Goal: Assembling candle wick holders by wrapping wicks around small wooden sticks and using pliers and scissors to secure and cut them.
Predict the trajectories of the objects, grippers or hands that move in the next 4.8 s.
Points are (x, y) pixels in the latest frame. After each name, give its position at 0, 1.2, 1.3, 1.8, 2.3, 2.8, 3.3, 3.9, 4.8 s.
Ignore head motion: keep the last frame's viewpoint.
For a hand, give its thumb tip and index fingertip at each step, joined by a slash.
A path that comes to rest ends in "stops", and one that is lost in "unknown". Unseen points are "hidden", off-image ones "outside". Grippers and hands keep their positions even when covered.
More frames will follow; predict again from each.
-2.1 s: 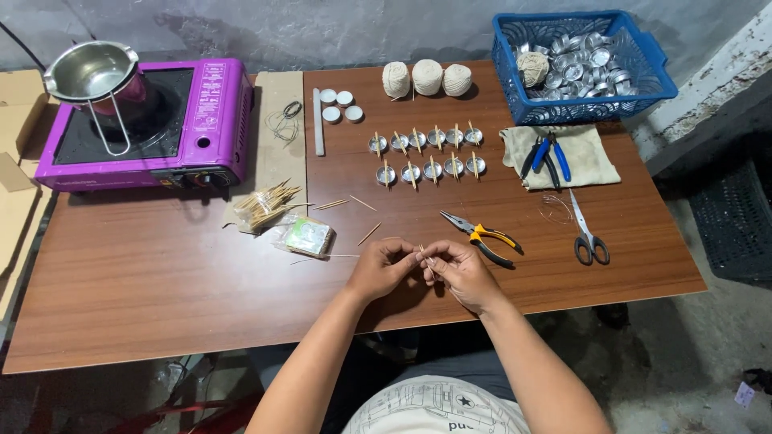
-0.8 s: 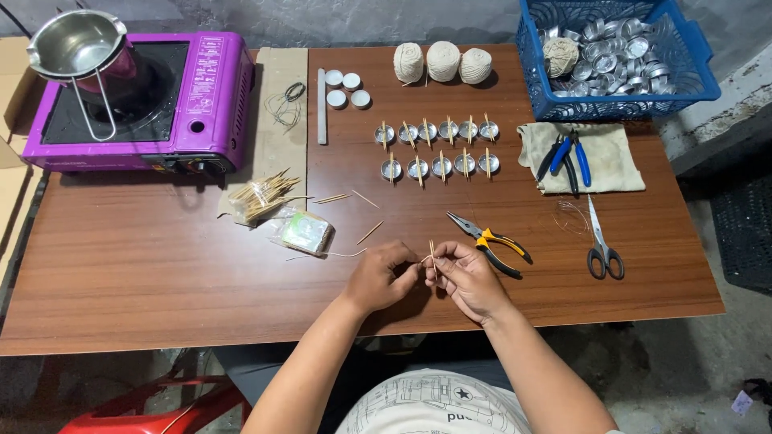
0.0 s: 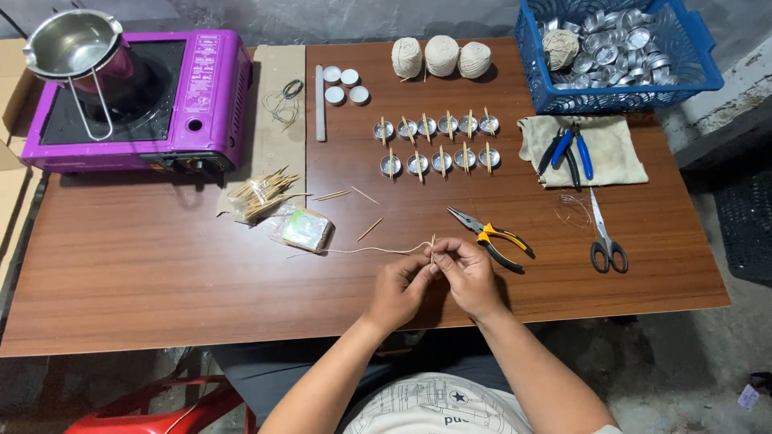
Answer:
small wooden stick pair (wick holder): (432, 251) (428, 265) (427, 269) (426, 271) (423, 268) (421, 273) (415, 268) (415, 269) (401, 261)
length of white wick string: (368, 248) (360, 249) (359, 250) (361, 249) (363, 249) (361, 249) (360, 250) (354, 253) (351, 254)
left hand: (437, 265)/(443, 263) (423, 272)/(425, 283) (423, 276)/(424, 286) (426, 278)/(426, 283) (418, 274)/(425, 275) (418, 278)/(416, 288) (412, 275)/(414, 281) (413, 275)/(415, 281) (397, 266)/(405, 270)
right hand: (436, 248)/(433, 246) (436, 260)/(425, 254) (431, 263)/(422, 263) (430, 259)/(425, 264) (426, 261)/(420, 264) (416, 272)/(410, 274) (415, 272)/(405, 266) (416, 273)/(407, 272) (473, 261)/(465, 257)

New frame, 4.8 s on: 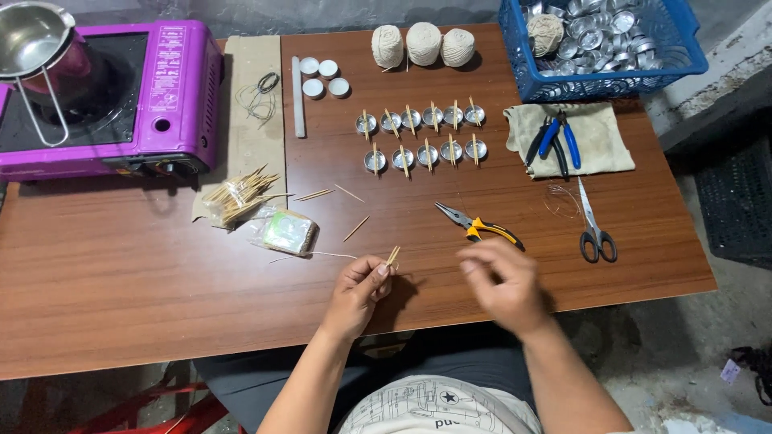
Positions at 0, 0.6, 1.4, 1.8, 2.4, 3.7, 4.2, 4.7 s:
small wooden stick pair (wick holder): (391, 259) (393, 258) (390, 260) (378, 256) (371, 260) (373, 261) (378, 262) (396, 266)
black-handled scissors: (594, 227) (596, 229) (679, 220) (435, 326) (419, 316) (585, 236) (622, 235) (622, 233)
left hand: (387, 265)/(395, 269) (387, 267)/(392, 276) (385, 268)/(392, 276) (376, 267)/(380, 276) (370, 271)/(374, 280) (372, 272)/(376, 281) (376, 272)/(379, 284) (391, 273)/(396, 280)
right hand: (465, 258)/(456, 254) (594, 250)/(610, 230) (655, 242)/(661, 220) (460, 359)/(423, 329) (447, 341)/(407, 331) (556, 261)/(569, 246) (622, 252)/(626, 244) (495, 238)/(488, 229)

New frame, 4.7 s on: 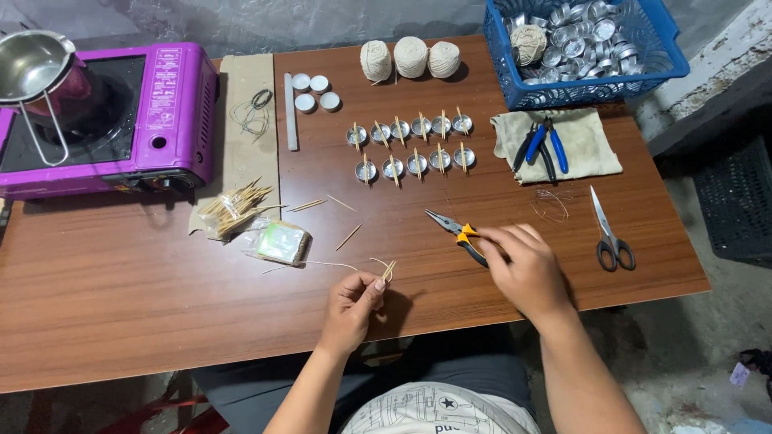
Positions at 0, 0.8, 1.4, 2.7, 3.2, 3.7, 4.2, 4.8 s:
small wooden stick pair (wick holder): (387, 272) (389, 276) (397, 282) (404, 286) (409, 288) stops
thin copper wire coil: (551, 205) (522, 188) (484, 211) (494, 215) stops
left hand: (382, 280)/(387, 287) (384, 282)/(388, 289) (397, 285)/(399, 292) (396, 289)/(399, 299) (400, 294)/(395, 304) (400, 292)/(394, 304) (406, 295)/(400, 305) (403, 288)/(404, 303)
right hand: (482, 242)/(475, 234) (524, 172)/(519, 173) (406, 284)/(397, 276) (405, 285)/(400, 290) (412, 292)/(409, 293) (408, 289)/(401, 288) (413, 291)/(411, 295) (411, 286)/(407, 287)

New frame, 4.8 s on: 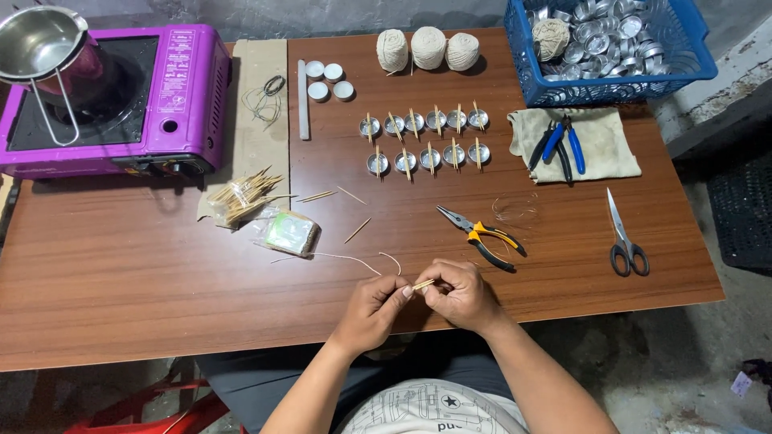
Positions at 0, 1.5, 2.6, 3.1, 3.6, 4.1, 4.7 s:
small wooden stick pair (wick holder): (421, 286) (411, 278) (406, 276) (407, 276) (408, 277) (407, 275) (394, 269)
black-handled scissors: (622, 239) (621, 239) (454, 338) (449, 331) (446, 331) (445, 329) (550, 258)
left hand: (412, 286)/(413, 302) (401, 282)/(401, 295) (396, 281)/(396, 292) (396, 280)/(398, 292) (398, 280)/(398, 293) (397, 280)/(398, 292) (387, 273)/(392, 281)
right hand: (421, 285)/(416, 286) (614, 251)/(619, 229) (454, 383)/(441, 351) (445, 355)/(438, 341) (441, 356)/(433, 338) (441, 354)/(432, 337) (567, 276)/(560, 266)

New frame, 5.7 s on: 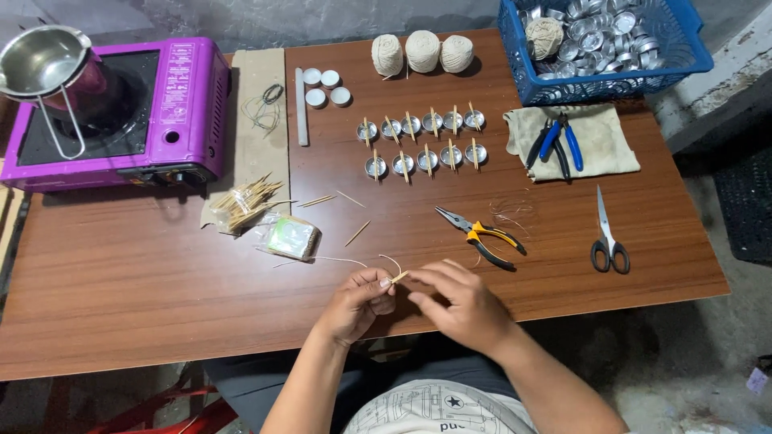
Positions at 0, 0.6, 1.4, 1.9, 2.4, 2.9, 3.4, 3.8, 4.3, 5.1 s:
small wooden stick pair (wick holder): (397, 278) (401, 273) (406, 282) (415, 298) (420, 299) (413, 299) (413, 303) (412, 304) (416, 296) (413, 303)
left hand: (389, 280)/(395, 290) (392, 277)/(398, 285) (402, 282)/(404, 295) (409, 302)/(406, 311) (404, 305)/(411, 310) (404, 299)/(404, 310) (404, 302)/(401, 316) (405, 300)/(402, 312) (408, 304)/(409, 300) (403, 297)/(402, 299)
right hand: (412, 292)/(402, 275) (410, 285)/(414, 267) (414, 278)/(412, 280) (422, 291)/(419, 294) (424, 293)/(423, 296) (438, 287)/(428, 273) (415, 298)/(407, 301) (410, 300)/(411, 303) (418, 292)/(420, 299) (411, 300)/(418, 306)

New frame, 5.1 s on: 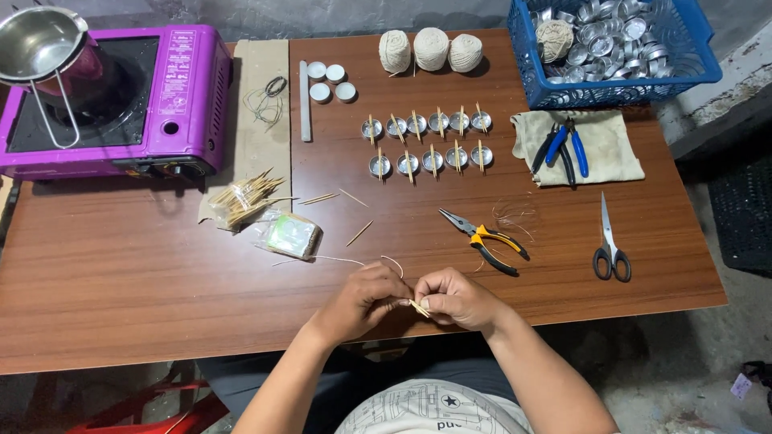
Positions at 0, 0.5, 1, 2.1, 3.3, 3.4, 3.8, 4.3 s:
small wooden stick pair (wick holder): (419, 307) (416, 286) (415, 281) (421, 287) (407, 275) stops
thin copper wire coil: (514, 218) (514, 218) (514, 218) (514, 218) (509, 212) (505, 212) (553, 220) (559, 208)
left hand: (410, 301)/(408, 303) (412, 294)/(412, 300) (412, 287)/(413, 294) (407, 296)/(415, 295) (401, 285)/(410, 285) stops
right hand: (416, 304)/(423, 310) (423, 286)/(415, 281) (418, 280)/(414, 280) (422, 286)/(425, 295) (487, 264)/(493, 250) (485, 264)/(493, 246) (527, 245)/(538, 215) (558, 235)/(556, 232)

